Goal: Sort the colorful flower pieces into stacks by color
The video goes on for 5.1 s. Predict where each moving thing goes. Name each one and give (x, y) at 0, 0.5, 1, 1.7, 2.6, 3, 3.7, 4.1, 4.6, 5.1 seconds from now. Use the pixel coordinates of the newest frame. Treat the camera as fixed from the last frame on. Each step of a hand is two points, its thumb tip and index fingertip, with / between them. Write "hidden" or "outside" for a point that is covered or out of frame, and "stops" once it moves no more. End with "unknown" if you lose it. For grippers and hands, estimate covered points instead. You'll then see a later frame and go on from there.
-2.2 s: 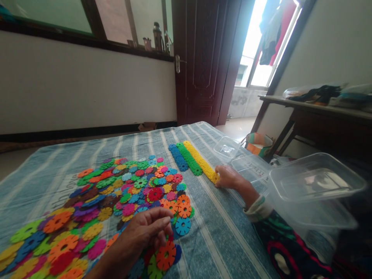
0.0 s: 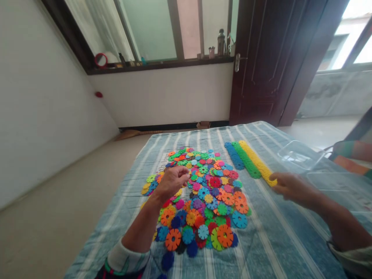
left hand: (190, 176)/(191, 177) (203, 192)/(204, 187) (202, 195)/(204, 194) (195, 182)/(184, 175) (206, 188)/(199, 180) (200, 183)/(194, 182) (184, 182)/(186, 175) (179, 179)/(178, 175) (195, 185)/(198, 186) (193, 169)/(192, 169)
right hand: (273, 187)/(268, 184) (243, 199)/(240, 200) (242, 199)/(240, 199) (240, 199)/(239, 198) (240, 199)/(239, 198) (240, 199)/(238, 198) (239, 198)/(237, 198) stops

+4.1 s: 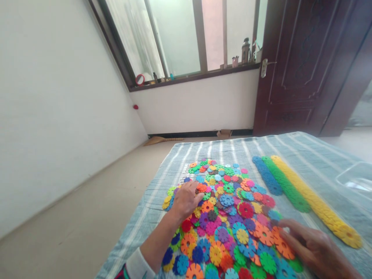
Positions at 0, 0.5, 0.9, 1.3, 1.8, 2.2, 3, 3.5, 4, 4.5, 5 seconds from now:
pile of colorful flower pieces: (221, 221) (221, 218) (221, 217) (220, 215) (219, 211) (219, 211) (218, 209) (219, 209) (219, 210) (219, 212) (221, 216)
left hand: (202, 193)/(201, 188) (221, 204)/(224, 206) (217, 183)/(215, 183) (209, 176)/(213, 175) (217, 181)/(216, 183) (238, 185)/(237, 178) (245, 195)/(242, 193) (248, 195)/(249, 191) (248, 214)/(248, 203) (218, 191)/(223, 188) (224, 182)/(225, 182)
right hand: (281, 233)/(277, 231) (280, 232)/(276, 230) (280, 231)/(277, 232) (278, 228)/(276, 231) (279, 227)/(274, 227) (279, 226)/(274, 227) (281, 226)/(275, 227) stops

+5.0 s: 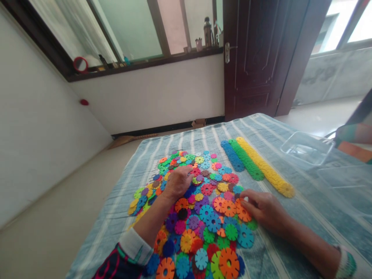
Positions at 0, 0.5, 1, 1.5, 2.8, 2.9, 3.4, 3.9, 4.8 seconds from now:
pile of colorful flower pieces: (193, 208) (193, 208) (191, 207) (193, 211) (194, 213) (194, 214) (192, 217) (195, 218) (193, 215)
left hand: (193, 175)/(195, 174) (189, 172)/(192, 173) (203, 187)/(205, 185) (198, 186)/(202, 186) (176, 198)/(181, 193) (175, 208)/(180, 199) (193, 233)/(199, 217) (177, 198)/(185, 193) (210, 228)/(214, 219)

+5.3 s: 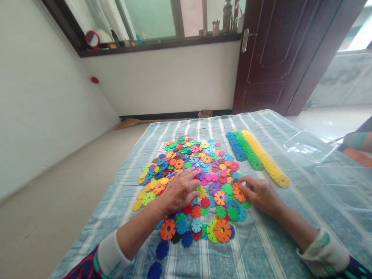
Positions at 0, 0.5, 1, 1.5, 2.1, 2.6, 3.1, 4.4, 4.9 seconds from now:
pile of colorful flower pieces: (191, 188) (188, 182) (186, 183) (185, 183) (182, 180) (179, 178) (181, 181) (184, 187) (187, 186)
left hand: (195, 191)/(199, 186) (232, 207)/(239, 197) (242, 215)/(242, 204) (220, 202)/(222, 193) (246, 183)/(243, 179) (234, 166)/(234, 166) (241, 191)/(233, 185) (183, 190)/(186, 191) (148, 186)/(151, 181)
right hand: (240, 186)/(238, 185) (242, 181)/(238, 183) (244, 177)/(240, 177) (244, 179)/(241, 178) (253, 172)/(250, 170) (250, 173)/(246, 171) (247, 178)/(242, 176) (248, 185)/(248, 179) (248, 184)/(248, 178)

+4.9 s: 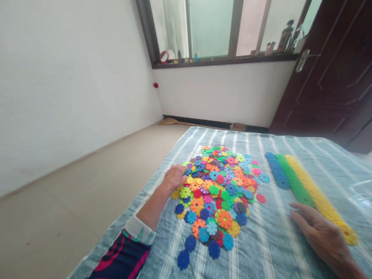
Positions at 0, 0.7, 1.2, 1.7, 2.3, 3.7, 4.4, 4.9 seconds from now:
dark navy flower piece: hidden (202, 166) (231, 170) (231, 173) (243, 168) (231, 185) stops
blue flower piece: hidden hidden hidden hidden hidden (221, 173) (221, 174) (265, 169)
left hand: (186, 177)/(188, 174) (207, 169)/(207, 164) (233, 172)/(230, 168) (233, 176)/(229, 172) (230, 173)/(227, 168) (227, 165)/(224, 165) (230, 163)/(228, 168) (226, 162)/(224, 162)
right hand: (291, 213)/(290, 207) (292, 210)/(286, 206) (277, 203)/(270, 201) (234, 174)/(232, 174) (247, 167)/(246, 169) (240, 177)/(238, 178) (223, 176)/(222, 178) (268, 166)/(265, 168)

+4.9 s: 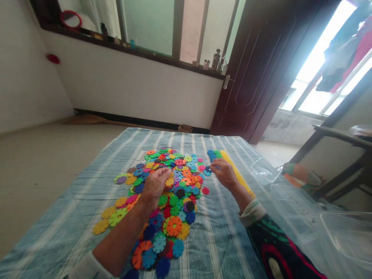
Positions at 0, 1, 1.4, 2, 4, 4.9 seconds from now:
blue flower piece: (208, 170) (222, 178) stops
left hand: (174, 170)/(172, 171) (173, 174)/(173, 173) (168, 174)/(170, 177) (186, 195)/(184, 200) unknown
right hand: (210, 167)/(208, 169) (223, 172)/(219, 172) (200, 192)/(198, 196) (202, 200)/(198, 202) (200, 195)/(195, 199) (230, 177)/(227, 179)

